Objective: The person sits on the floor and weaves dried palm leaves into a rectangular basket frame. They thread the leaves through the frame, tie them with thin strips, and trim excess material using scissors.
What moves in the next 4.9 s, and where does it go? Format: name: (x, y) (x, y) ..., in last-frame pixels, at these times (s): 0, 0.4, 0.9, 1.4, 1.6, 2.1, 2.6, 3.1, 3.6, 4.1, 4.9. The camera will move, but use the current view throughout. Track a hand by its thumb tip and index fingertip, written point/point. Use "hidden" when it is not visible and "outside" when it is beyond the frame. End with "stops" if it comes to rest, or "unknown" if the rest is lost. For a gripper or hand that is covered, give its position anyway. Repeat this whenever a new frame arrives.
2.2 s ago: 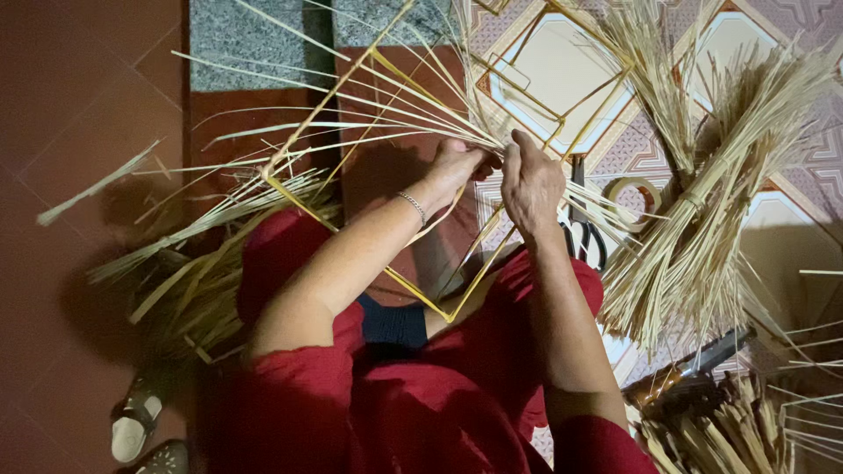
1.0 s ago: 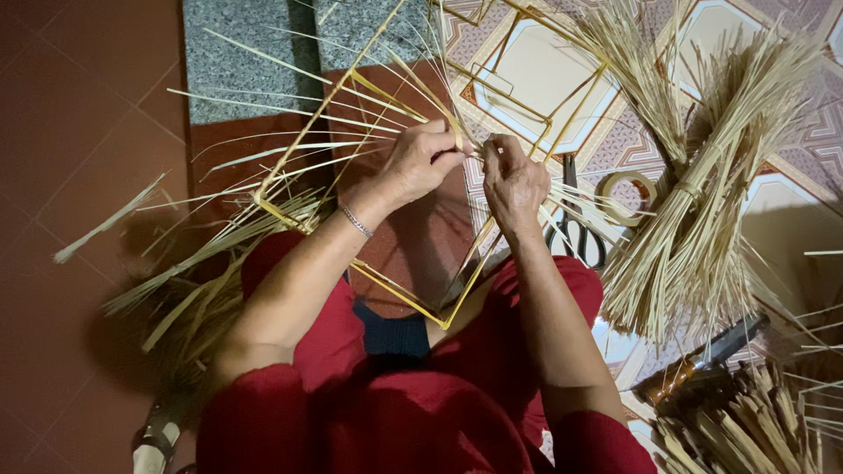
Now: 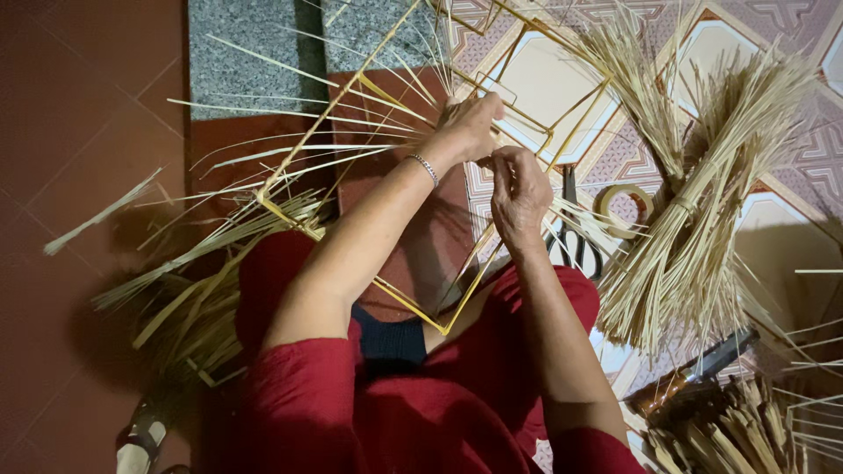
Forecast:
flat tan palm-leaf tying strip: (493, 134) (490, 143) (488, 154) (485, 165) (489, 165) (493, 158) (489, 153) (495, 142) (501, 148) (492, 149) (485, 154)
left hand: (504, 145)/(499, 112) (485, 147)/(484, 139) (501, 136)/(500, 130) (457, 200)/(474, 193) (466, 196)/(472, 188) (456, 191)/(468, 189) (473, 157)/(478, 168) (492, 154)/(491, 149) (500, 157)/(499, 151) (478, 141)/(485, 139) (483, 153)/(469, 151)
right hand: (500, 157)/(500, 154) (492, 159)/(497, 160) (496, 152)/(506, 161) (505, 151)/(509, 158) (508, 149)/(511, 156) (519, 124)/(519, 126) (511, 124)/(507, 127) (501, 137)/(504, 132) (500, 167)/(499, 147) (499, 143)/(499, 140) (499, 154)/(493, 152)

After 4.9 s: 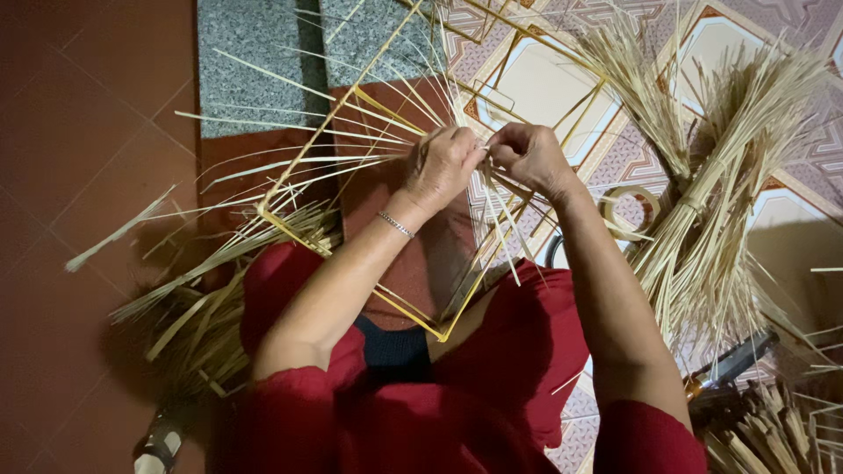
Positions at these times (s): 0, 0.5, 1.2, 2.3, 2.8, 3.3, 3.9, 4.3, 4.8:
yellow wire basket frame with fanned straws: (429, 151) (421, 138) (422, 136) (441, 137) (432, 124) (424, 129) (447, 119) (451, 122) (444, 133)
flat tan palm-leaf tying strip: (483, 150) (474, 152) (477, 151) (492, 131) hidden hidden hidden hidden hidden
left hand: (480, 150)/(466, 148) (469, 172)/(457, 174) (466, 175)/(460, 180) (415, 270)/(402, 273) (433, 234)/(422, 238) (433, 225)/(408, 228) (425, 202)/(422, 197) (433, 198)/(430, 196) (430, 193)/(431, 184)
right hand: (498, 149)/(492, 148) (495, 129)/(502, 126) (494, 137)/(497, 137) (496, 239)/(491, 239) (510, 188)/(493, 194) (497, 225)/(491, 214) (541, 202)/(552, 189) (448, 212)/(453, 201) (442, 196)/(444, 201)

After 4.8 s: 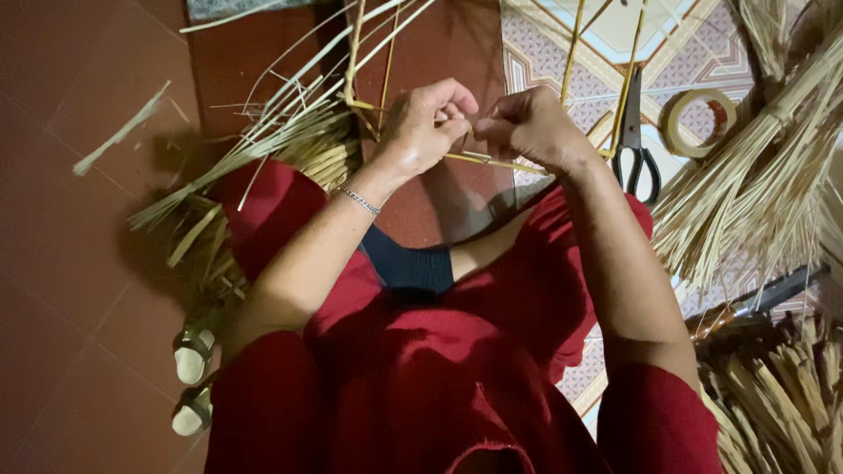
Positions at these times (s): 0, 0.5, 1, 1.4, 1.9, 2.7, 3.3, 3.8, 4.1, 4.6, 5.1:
yellow wire basket frame with fanned straws: (490, 46) (501, 32) (472, 17) (459, 22) (448, 52) (438, 61) (439, 62) (447, 71) (426, 54) (479, 2) outside
flat tan palm-leaf tying strip: hidden hidden (551, 2) (510, 41) (486, 68) (429, 100) (426, 109) (423, 119) (393, 145) (432, 94) (447, 86)
left hand: (466, 123)/(469, 112) (471, 129)/(462, 130) (404, 168)/(380, 160) (413, 191)/(407, 179) (389, 224)/(393, 218) (354, 164)/(345, 176) (355, 165)/(346, 171) (332, 176)/(342, 164) (347, 205)/(346, 200) (395, 133)/(387, 129) (403, 116)/(390, 108)
right hand: (480, 127)/(483, 133) (477, 130)/(501, 139) (557, 194)/(559, 182) (730, 32)/(725, 17) (577, 89)/(574, 67) (555, 157)/(593, 124) (618, 164)/(599, 170) (617, 174)/(598, 178) (621, 199)/(600, 205) (613, 169)/(628, 162) (613, 134)/(615, 136)

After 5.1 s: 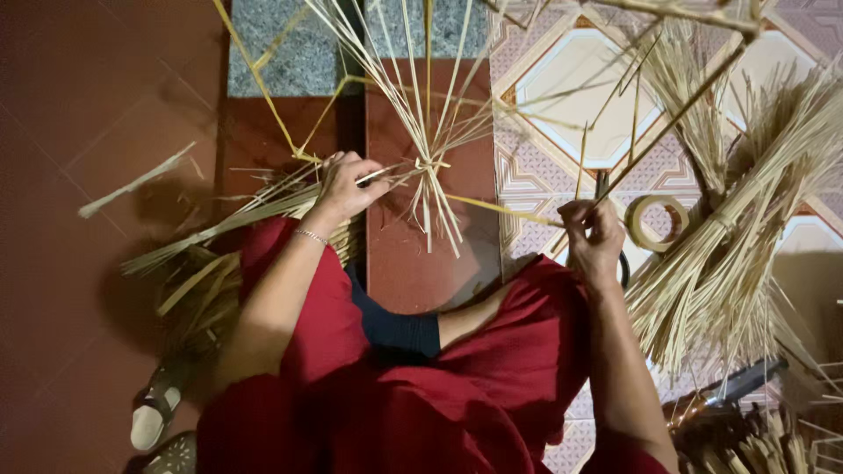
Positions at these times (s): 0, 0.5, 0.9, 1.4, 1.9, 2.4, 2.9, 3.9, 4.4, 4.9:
yellow wire basket frame with fanned straws: (468, 99) (467, 80) (582, 63) (534, 31) (504, 139) (496, 164) (495, 157) (482, 155) (481, 151) (456, 144)
flat tan palm-leaf tying strip: (428, 165) (397, 165) (473, 162) hidden hidden hidden hidden (502, 187) stops
left hand: (388, 186)/(377, 179) (384, 186)/(378, 180) (427, 195)/(427, 147) (396, 223)/(394, 192) (399, 274)/(408, 243) (417, 259)/(438, 254) (450, 270)/(449, 254) (462, 284)/(457, 275) (456, 280)/(447, 284) (444, 265)/(440, 261)
right hand: (570, 214)/(572, 216) (559, 256)/(561, 255) (718, 193)/(691, 208) (580, 160)/(607, 132) (537, 270)/(544, 266) (479, 272)/(483, 264) (474, 265)/(485, 265) (468, 233)/(474, 227) (470, 208)/(462, 196) (585, 260)/(596, 259)

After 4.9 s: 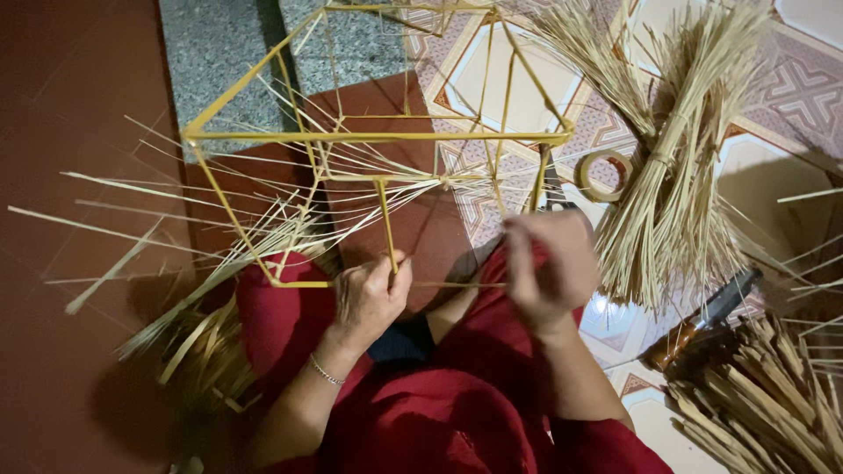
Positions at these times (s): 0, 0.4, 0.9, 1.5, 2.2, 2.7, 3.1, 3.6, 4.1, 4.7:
yellow wire basket frame with fanned straws: (389, 151) (390, 161) (388, 165) (379, 167) (369, 173) (362, 168) (359, 167) (359, 168) (359, 168) (352, 168)
left hand: (405, 263)/(401, 261) (408, 267)/(400, 275) (410, 271)/(400, 277) (401, 287)/(389, 287) (479, 213)/(501, 186) (473, 219)/(484, 192) (466, 205)/(473, 190) (466, 207)/(465, 207) (466, 215)/(471, 200) (475, 210)/(471, 199)
right hand: (514, 223)/(518, 218) (568, 155)/(543, 169) (567, 159)/(551, 174) (549, 184)/(549, 196) (504, 200)/(498, 206) (500, 220)/(490, 214) (484, 220)/(484, 203) (486, 225)/(486, 195) (480, 222)/(485, 203) (475, 222)/(481, 179)

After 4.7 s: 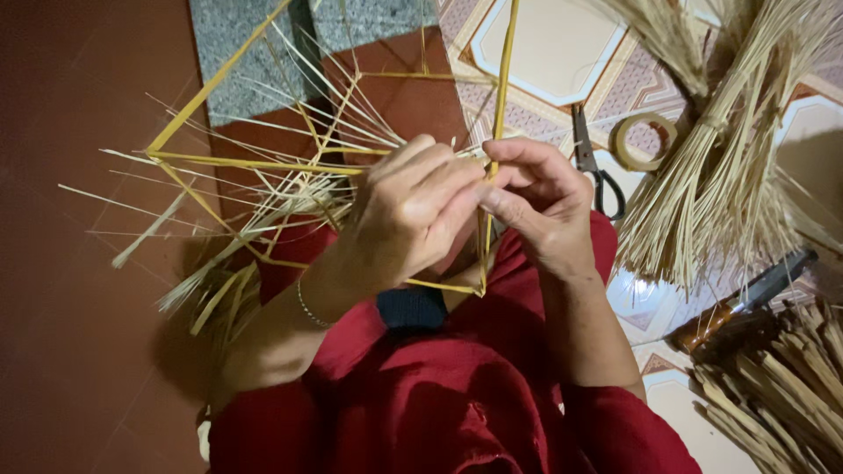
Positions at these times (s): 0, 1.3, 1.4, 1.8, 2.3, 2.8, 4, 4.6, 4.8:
yellow wire basket frame with fanned straws: (349, 138) (368, 136) (362, 125) (429, 131) (427, 136) (351, 130) (313, 142) stops
flat tan palm-leaf tying strip: hidden (454, 148) (457, 146) (490, 142) (485, 138) hidden hidden hidden hidden
single thin pale straw: hidden hidden hidden hidden hidden (501, 254) (421, 165) (433, 199) (433, 199)
left hand: (482, 184)/(477, 172) (426, 158)/(422, 165) (411, 159)/(409, 172) (409, 166)/(407, 161) (433, 183)/(433, 181) (420, 162)/(426, 167) (415, 186)/(410, 167) (414, 192)/(420, 185) (412, 196)/(423, 199)
right hand: (487, 196)/(494, 148) (463, 280)/(462, 258) (460, 274)/(458, 252) (483, 271)/(483, 244) (654, 294)/(635, 280) (527, 275)/(535, 266) (438, 199)/(436, 192) (451, 207)/(436, 189) (446, 202)/(440, 189)

